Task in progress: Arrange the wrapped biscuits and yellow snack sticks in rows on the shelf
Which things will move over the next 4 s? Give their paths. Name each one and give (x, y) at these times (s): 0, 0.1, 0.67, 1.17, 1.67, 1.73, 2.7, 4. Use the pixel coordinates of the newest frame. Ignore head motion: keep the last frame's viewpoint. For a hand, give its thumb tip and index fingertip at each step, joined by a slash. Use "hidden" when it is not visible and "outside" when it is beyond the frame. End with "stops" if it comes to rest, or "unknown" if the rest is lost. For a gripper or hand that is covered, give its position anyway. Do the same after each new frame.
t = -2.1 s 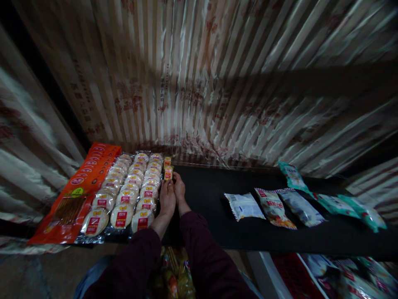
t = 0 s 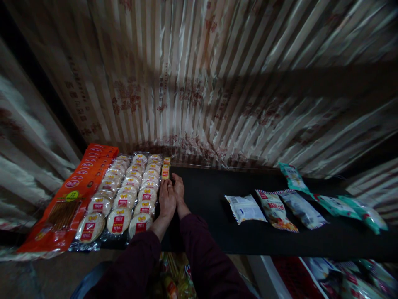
left hand: (169, 185)/(170, 180) (170, 187)/(171, 182) (172, 214)/(176, 207) (170, 241)/(176, 228) (165, 278)/(175, 255) (164, 281)/(175, 257) outside outside
right hand: (171, 183)/(171, 174) (172, 185)/(172, 176) (174, 210)/(167, 202) (173, 232)/(167, 220) (169, 263)/(165, 241) (169, 268)/(165, 244) outside outside/(177, 278)

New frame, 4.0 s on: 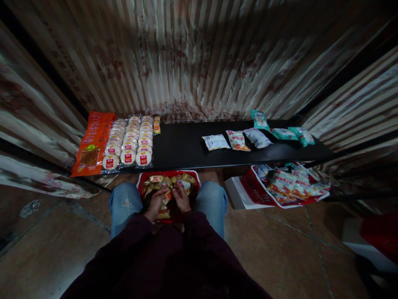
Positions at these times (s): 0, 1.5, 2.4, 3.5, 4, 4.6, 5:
yellow wrapped snack stick: (167, 197) (167, 190) (169, 189) (166, 193) (166, 194) (167, 192) (171, 189)
left hand: (166, 197)/(168, 191) (166, 188)/(162, 185) (169, 189)/(166, 186) (164, 192)/(163, 188) (164, 192)/(164, 191) (167, 189)/(165, 191) (169, 191)/(167, 190)
right hand: (174, 191)/(173, 184) (172, 193)/(172, 195) (171, 196)/(171, 190) stops

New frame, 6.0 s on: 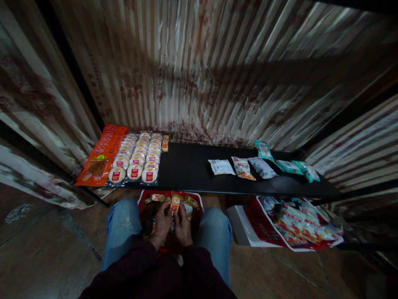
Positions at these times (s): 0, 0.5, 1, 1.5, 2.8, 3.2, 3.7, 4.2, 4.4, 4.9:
yellow wrapped snack stick: (175, 204) (175, 189) (173, 174) (171, 166) (167, 150) stops
left hand: (169, 210)/(172, 204) (170, 196)/(172, 189) (169, 183)/(170, 176) (169, 175)/(168, 168) (170, 159)/(170, 156) (169, 157)/(168, 154) (170, 158)/(167, 154) (169, 159)/(168, 154) stops
right hand: (176, 213)/(178, 204) (176, 198)/(177, 189) (174, 183)/(174, 176) (173, 174)/(174, 168) (169, 158)/(170, 153) (169, 155)/(168, 151) (169, 156)/(168, 150) (169, 157)/(167, 151) (169, 157)/(168, 150) (172, 159)/(171, 153)

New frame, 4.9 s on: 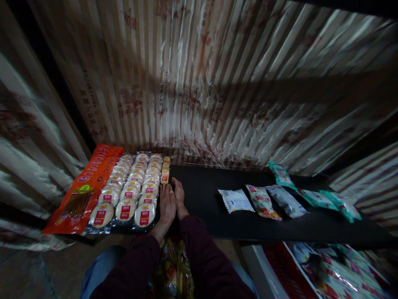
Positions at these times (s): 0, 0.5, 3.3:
left hand: (171, 192)/(170, 185) (172, 208)/(174, 200) (158, 293)/(162, 281)
right hand: (172, 187)/(171, 179) (174, 205)/(168, 196) (171, 282)/(172, 266)

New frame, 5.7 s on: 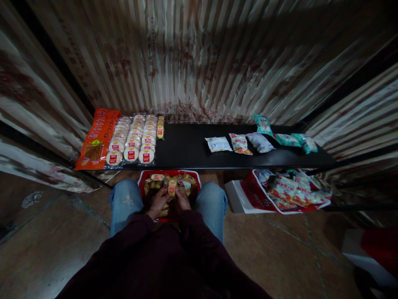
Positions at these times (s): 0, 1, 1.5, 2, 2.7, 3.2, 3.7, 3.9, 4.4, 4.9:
yellow wrapped snack stick: (172, 188) (169, 187) (168, 187) (167, 188) (167, 190) (169, 186) (171, 186) (173, 186) (173, 176) (170, 158)

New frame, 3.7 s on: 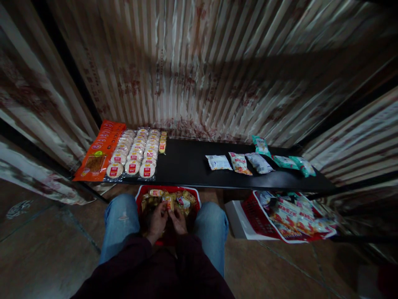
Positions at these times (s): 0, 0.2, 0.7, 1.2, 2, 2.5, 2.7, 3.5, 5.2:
yellow wrapped snack stick: (169, 203) (171, 203) (172, 192) (170, 173) (167, 161) (165, 154) (164, 152) stops
right hand: (169, 210)/(169, 207) (170, 210)/(171, 207) (172, 202)/(173, 195) (172, 181)/(171, 177) (170, 168)/(169, 165) (168, 162)/(167, 158) (167, 160)/(165, 156) (167, 157)/(165, 153) (169, 173)/(164, 168)

